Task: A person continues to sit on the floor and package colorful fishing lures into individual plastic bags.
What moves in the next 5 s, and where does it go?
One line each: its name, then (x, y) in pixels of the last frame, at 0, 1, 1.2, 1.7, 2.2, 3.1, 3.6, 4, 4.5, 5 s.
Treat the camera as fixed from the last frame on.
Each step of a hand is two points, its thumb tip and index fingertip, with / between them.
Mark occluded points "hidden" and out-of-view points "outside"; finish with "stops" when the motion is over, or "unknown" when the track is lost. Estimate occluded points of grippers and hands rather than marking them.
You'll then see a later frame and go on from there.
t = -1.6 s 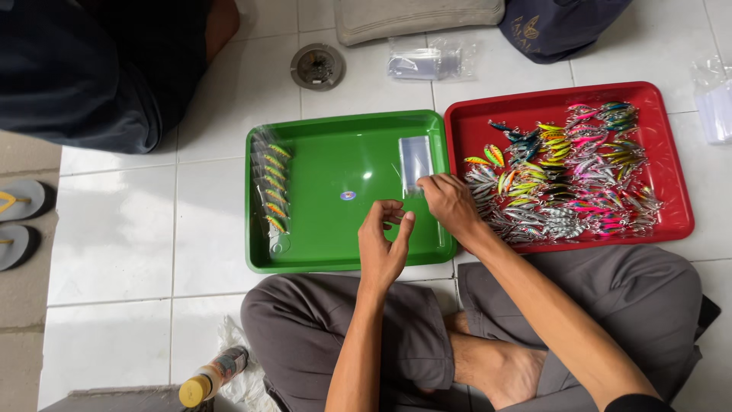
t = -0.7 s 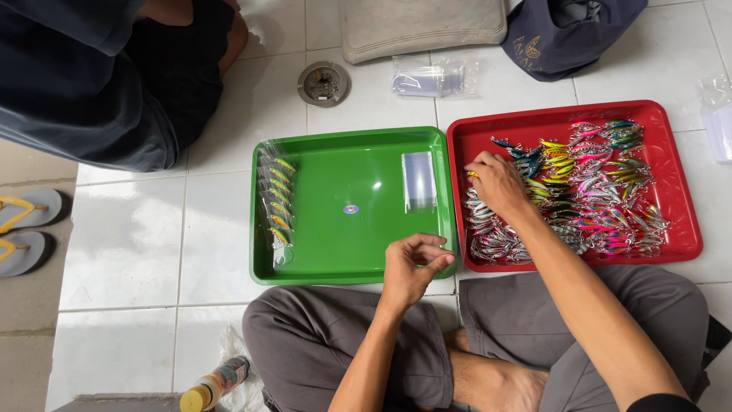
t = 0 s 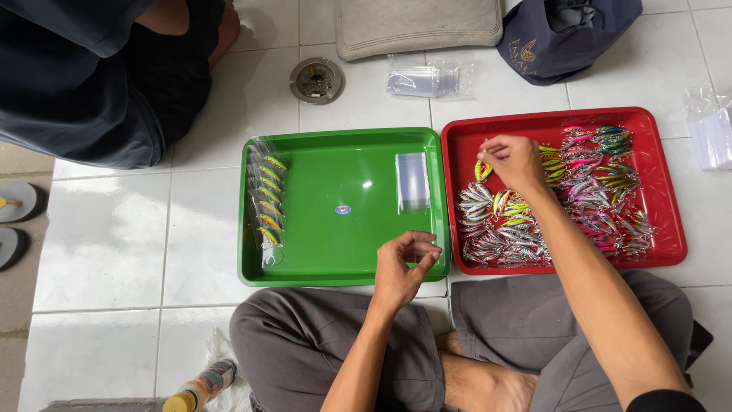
yellow-green lure with orange belly: (486, 171) (479, 169) (480, 169) (481, 170) (498, 225) (487, 226) (499, 223) (506, 236) (482, 241) (472, 246)
small clear plastic bag: (432, 250) (439, 247) (439, 247) (436, 246) (455, 259) (458, 252) stops
left hand: (437, 256)/(436, 239) (437, 258)/(438, 241) (438, 258)/(438, 241) (437, 256)/(439, 240) (454, 267)/(453, 253) (450, 263)/(456, 250) (452, 259)/(456, 249) (459, 259)/(450, 246) stops
right hand: (484, 157)/(483, 151) (488, 150)/(494, 145) (482, 154)/(491, 150) (490, 156)/(493, 149) (507, 213)/(504, 206) (486, 220)/(490, 204) (496, 219)/(500, 206) (515, 234)/(521, 224) (487, 240)/(491, 232) (474, 241)/(475, 236)

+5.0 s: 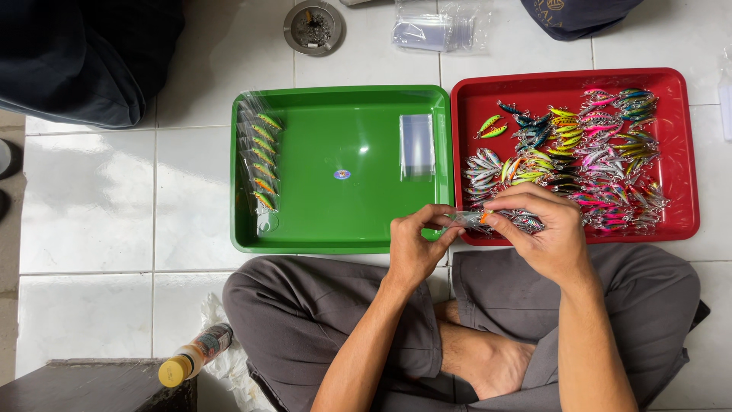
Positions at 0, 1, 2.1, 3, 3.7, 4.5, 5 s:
yellow-green lure with orange belly: (485, 217) (487, 219) (477, 227) (475, 245) (487, 256) (460, 241) (449, 241)
small clear plastic bag: (467, 220) (470, 227) (472, 227) (471, 241) (477, 250) (467, 232) (461, 230)
left hand: (463, 230)/(458, 212) (465, 239)/(460, 219) (464, 234)/(467, 217) (479, 265)/(479, 227) (473, 274)/(478, 235) (472, 259)/(464, 226) (467, 252)/(460, 219)
right hand: (486, 212)/(488, 207) (491, 213)/(487, 205) (485, 208)/(478, 204) (486, 227)/(479, 227) (498, 244)/(489, 249) (486, 199)/(459, 224) (464, 214)/(455, 237)

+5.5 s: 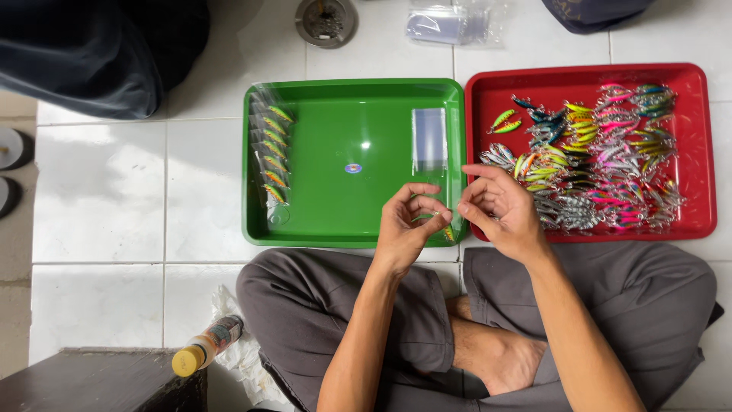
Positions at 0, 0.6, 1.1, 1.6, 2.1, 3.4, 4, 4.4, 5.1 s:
yellow-green lure with orange belly: (448, 231) (348, 214) (275, 210) stops
small clear plastic bag: (451, 214) (348, 196) (271, 206) stops
small clear plastic bag: hidden hidden hidden hidden (426, 148) (438, 201) (428, 199) (434, 214) (439, 205)
left hand: (453, 217)/(439, 190) (336, 201)/(318, 180) (182, 241)/(184, 241) (195, 231)/(199, 226) (345, 188)/(342, 191) (442, 210)/(429, 193) (431, 200)/(419, 185) (443, 211)/(432, 192) (445, 211)/(434, 193)
right hand: (459, 207)/(464, 169) (359, 215)/(355, 193) (278, 204)/(279, 196) (276, 201)/(286, 180) (424, 174)/(420, 155) (508, 123)/(504, 116) (449, 134)/(447, 130) (472, 114)/(469, 101) (500, 134)/(497, 129)

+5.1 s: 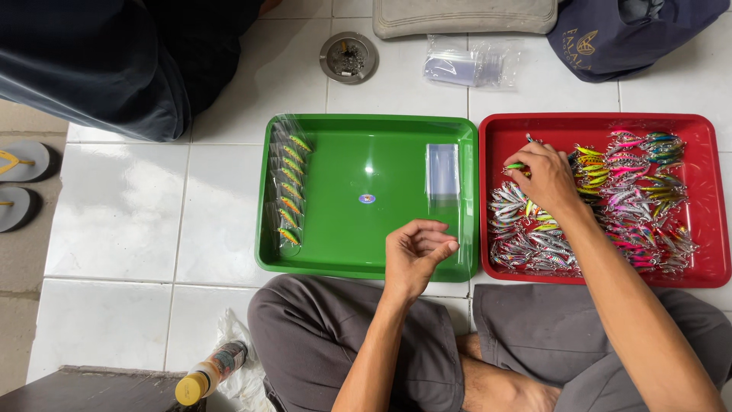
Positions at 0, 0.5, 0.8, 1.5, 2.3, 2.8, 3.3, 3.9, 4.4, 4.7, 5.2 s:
yellow-green lure with orange belly: (520, 172) (514, 156) (519, 149) (514, 151) (508, 146) (508, 144) (511, 144) (537, 224) (518, 231) (502, 264) (499, 266)
yellow-green lure with orange belly: (515, 166) (504, 165) (502, 165) (500, 162) (492, 163) (495, 164) (497, 162) stops
small clear plastic bag: (453, 238) (448, 230) (446, 231) (448, 235) (451, 238) (452, 238) (451, 238) (469, 256) (457, 250) (452, 250) (450, 248)
left hand: (459, 245)/(448, 226) (456, 238)/(443, 224) (454, 237)/(446, 226) (448, 244)/(450, 229) (450, 246)/(453, 230) (452, 247)/(455, 231) (450, 247)/(451, 231) (476, 265)/(477, 250) (466, 255)/(468, 242) (462, 248)/(463, 238) (461, 246)/(461, 234)
right hand: (512, 171)/(509, 166) (516, 163)/(515, 154) (512, 159)/(513, 150) (517, 159)/(514, 147) (511, 151)/(512, 146) (510, 147)/(513, 145) (513, 140)/(514, 138) (533, 238)/(535, 217) (521, 243)/(519, 227) (498, 260)/(489, 255) (494, 264)/(485, 255)

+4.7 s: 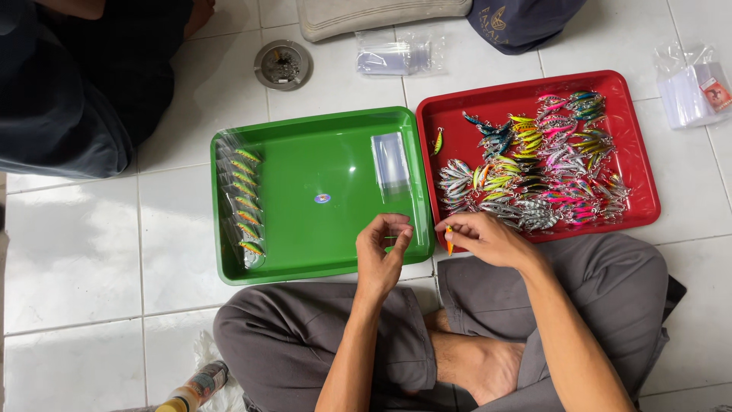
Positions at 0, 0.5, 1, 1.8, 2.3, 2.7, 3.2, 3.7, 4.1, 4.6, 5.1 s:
yellow-green lure with orange belly: (450, 239) (449, 242) (452, 236) (484, 185) (438, 212) (439, 209) (452, 198) (471, 173) (439, 112) (439, 122) (439, 122)
small clear plastic bag: (400, 235) (398, 232) (394, 228) (409, 230) (433, 237) (430, 234) (428, 237) (414, 232) (412, 230) (404, 227) (415, 229)
left hand: (409, 231)/(410, 221) (408, 229)/(407, 218) (403, 226)/(402, 215) (399, 229)/(413, 222) (437, 227)/(433, 230) (433, 227)/(430, 232) (425, 225)/(419, 223) (413, 219)/(409, 221) (411, 216)/(408, 220) (390, 218)/(408, 218) (409, 234)/(414, 222)
right hand: (444, 236)/(438, 233) (444, 240)/(436, 234) (446, 231)/(438, 229) (492, 191)/(479, 178) (444, 215)/(437, 198) (444, 211)/(437, 195) (455, 202)/(452, 187) (474, 176)/(469, 167) (441, 115)/(440, 109) (448, 123)/(446, 122) (437, 145)/(452, 125)

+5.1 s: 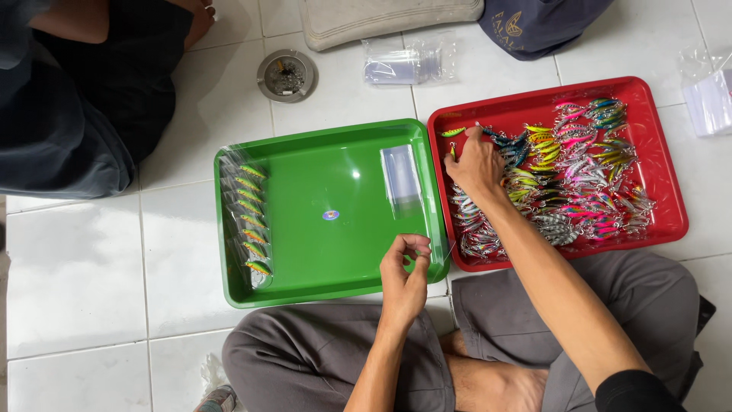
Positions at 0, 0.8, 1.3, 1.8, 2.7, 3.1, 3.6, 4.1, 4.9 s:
yellow-green lure with orange belly: (453, 152) (474, 220) (474, 225) (491, 242) (476, 256) (474, 260) (474, 257) (470, 254) (457, 274)
small clear plastic bag: (430, 252) (437, 256) (456, 258) (464, 259) (458, 258) (459, 259) (458, 257) (462, 256) (454, 279)
left hand: (424, 257)/(430, 244) (437, 256)/(435, 246) (451, 264)/(442, 247) (459, 270)/(451, 250) (457, 269)/(451, 249) (456, 269)/(449, 249) (454, 269)/(448, 249) (458, 268)/(455, 251) (451, 267)/(441, 243)
right hand: (451, 158)/(467, 137) (484, 215)/(473, 207) (475, 220)/(474, 211) (497, 237)/(495, 226) (476, 251)/(472, 236) (476, 258)/(470, 249) (476, 255)/(473, 249) (474, 250)/(468, 231) (462, 239)/(450, 252)

